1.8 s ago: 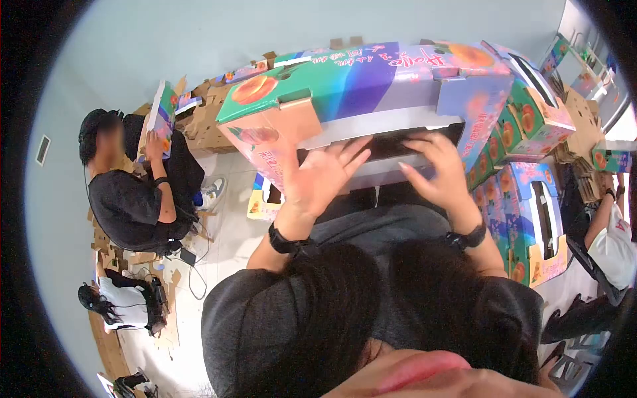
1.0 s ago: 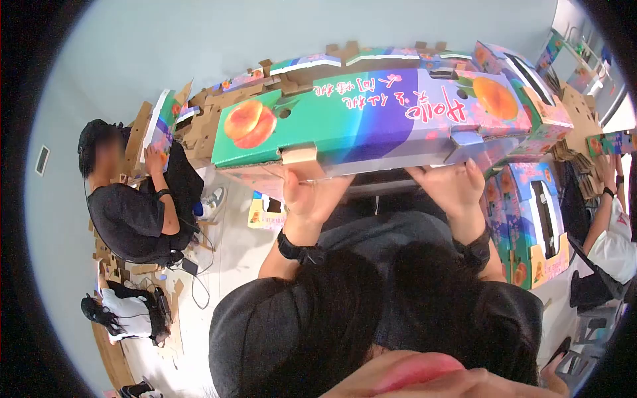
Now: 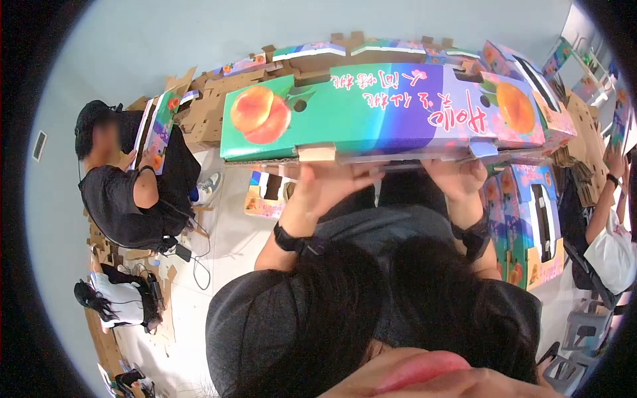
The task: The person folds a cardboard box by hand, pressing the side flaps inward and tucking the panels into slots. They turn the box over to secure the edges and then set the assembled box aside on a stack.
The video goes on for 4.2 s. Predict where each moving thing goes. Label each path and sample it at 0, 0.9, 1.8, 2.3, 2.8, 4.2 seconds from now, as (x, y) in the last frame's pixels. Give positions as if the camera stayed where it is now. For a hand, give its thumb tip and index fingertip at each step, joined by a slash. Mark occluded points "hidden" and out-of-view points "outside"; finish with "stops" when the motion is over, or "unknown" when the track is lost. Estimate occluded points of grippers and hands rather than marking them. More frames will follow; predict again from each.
colorful peach-print cardboard box: (383, 119) (379, 128) (486, 93) (429, 66) (344, 106) (356, 96)
left hand: (299, 163)/(366, 130) (269, 202)/(230, 133) (299, 178)/(232, 135) (348, 218)/(293, 133) (379, 212)/(365, 171) (345, 176)/(352, 161)
right hand: (482, 172)/(463, 130) (485, 151)/(439, 131) (461, 143)/(464, 118) (424, 147)/(464, 80) (370, 174)/(395, 89) (443, 140)/(431, 110)

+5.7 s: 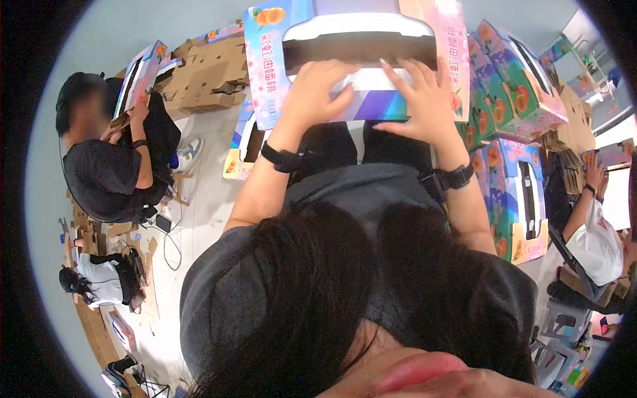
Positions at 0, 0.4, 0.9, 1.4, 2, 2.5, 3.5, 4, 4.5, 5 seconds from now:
colorful peach-print cardboard box: (358, 58) (393, 59) (529, 188) (541, 203) (539, 198) stops
colorful peach-print cardboard box: (139, 82) (139, 82) (139, 82) (139, 82) (139, 82) (139, 82) (139, 82) (139, 82) (254, 98) (266, 32)
left hand: (351, 87)/(357, 69) (257, 98)/(235, 81) (175, 110)/(171, 112) (191, 106)/(186, 108) (219, 101)/(217, 112) (225, 108)/(233, 118) (286, 165)/(272, 169) (269, 121)/(258, 117) (273, 146)/(252, 133) (272, 86)/(256, 54)
right hand: (382, 120)/(383, 64) (420, 139)/(427, 85) (528, 248)/(558, 217) (533, 220)/(555, 214) (463, 139)/(465, 120) (377, 71)/(376, 65) (379, 73)/(378, 67) (380, 74)/(380, 68) (382, 73)/(382, 67) (387, 65)/(383, 56)

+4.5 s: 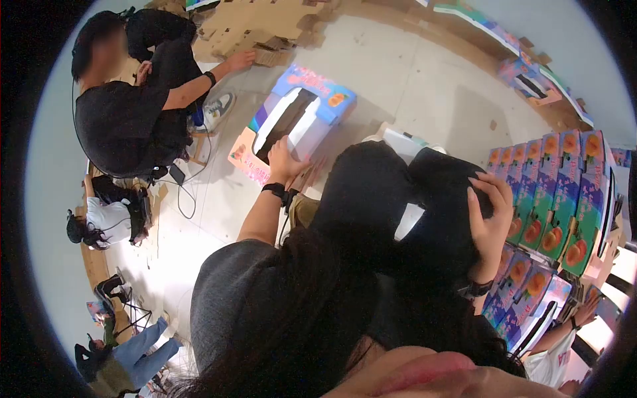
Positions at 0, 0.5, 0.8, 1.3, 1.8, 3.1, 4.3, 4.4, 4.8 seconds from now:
colorful peach-print cardboard box: (294, 124) (327, 78) (447, 179) (454, 349) (462, 326) (438, 347) (445, 315) (445, 315) (433, 390)
left hand: (308, 160)/(287, 134) (319, 153)/(303, 98) (374, 250)/(409, 225) (399, 293)/(445, 282) (416, 290)/(442, 258) (316, 345)/(397, 292) (306, 335)/(399, 276) (312, 342)/(406, 265) outside/(429, 326)
right hand: (472, 192)/(477, 183) (483, 225)/(487, 218) (456, 358)/(455, 363) (454, 291)/(493, 281) (449, 287)/(480, 277) (424, 318)/(437, 315) (425, 305)/(438, 309) (425, 305)/(438, 308) (439, 296)/(454, 298)

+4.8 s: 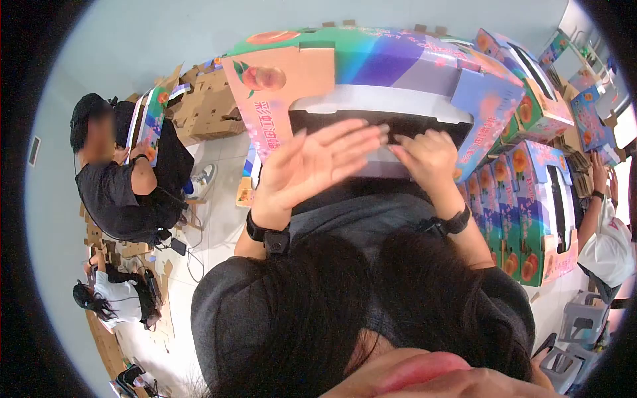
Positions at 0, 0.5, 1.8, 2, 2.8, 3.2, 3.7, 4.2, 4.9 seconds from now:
colorful peach-print cardboard box: (373, 107) (367, 131) (394, 134) (385, 137) (498, 121) (562, 104) (568, 222) (566, 210) (565, 202)
left hand: (298, 127)/(363, 121) (262, 209)/(222, 125) (280, 156)/(260, 129) (284, 163)/(270, 127) (292, 159)/(253, 107) (292, 159)/(248, 108) (301, 161)/(257, 107) (310, 164)/(274, 108) (257, 163)/(239, 133)
right hand: (391, 149)/(401, 140) (404, 170)/(417, 160) (451, 177)/(423, 136) (426, 165)/(405, 138) (453, 193)/(464, 161) (548, 178)/(599, 144) (556, 225)/(574, 195) (540, 174)/(551, 168) (406, 89)/(406, 76)

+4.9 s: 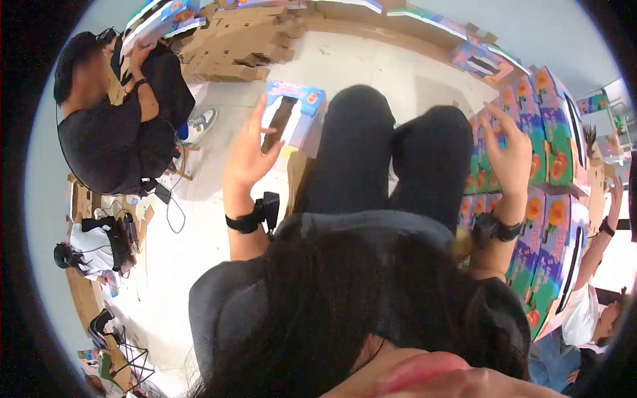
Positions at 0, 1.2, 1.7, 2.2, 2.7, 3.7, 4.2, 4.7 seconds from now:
peach-print cardboard box with yellow end: (289, 119) (286, 112) (293, 88) (390, 42) (451, 105) (452, 135) (452, 143) (459, 154)
left hand: (280, 141)/(265, 99) (302, 149)/(278, 131) (264, 98)/(268, 93) (333, 145)/(295, 67) (355, 182)/(369, 145) (416, 157)/(409, 146) (415, 183)/(407, 156) (414, 227)/(433, 164)
right hand: (484, 122)/(488, 107) (443, 113)/(454, 100) (447, 117)/(458, 103) (502, 140)/(538, 134) (519, 192)/(531, 187) (443, 164)/(459, 170) (434, 170)/(451, 173) (435, 173)/(453, 176)

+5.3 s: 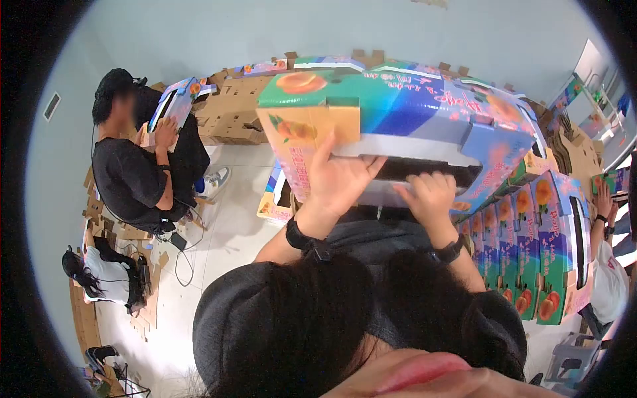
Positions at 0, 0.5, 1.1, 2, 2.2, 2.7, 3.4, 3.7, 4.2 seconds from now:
peach-print cardboard box with yellow end: (398, 139) (390, 147) (389, 150) (390, 132) (389, 129) (384, 126) (384, 131) (386, 140) (384, 145)
left hand: (324, 128)/(357, 119) (316, 139)/(349, 114) (311, 147)/(346, 121) (391, 192)/(398, 157) (395, 185)/(395, 139) (391, 168)/(387, 136) (399, 176)/(392, 143) (402, 198)/(397, 161) (404, 209)/(400, 166)
right hand: (396, 184)/(411, 183) (393, 190)/(408, 185) (393, 191)/(407, 186) (398, 159)/(412, 155) (398, 155)/(409, 148) (418, 139)/(426, 126) (398, 160)/(408, 147) (407, 176)/(413, 162) (453, 96)/(468, 77)

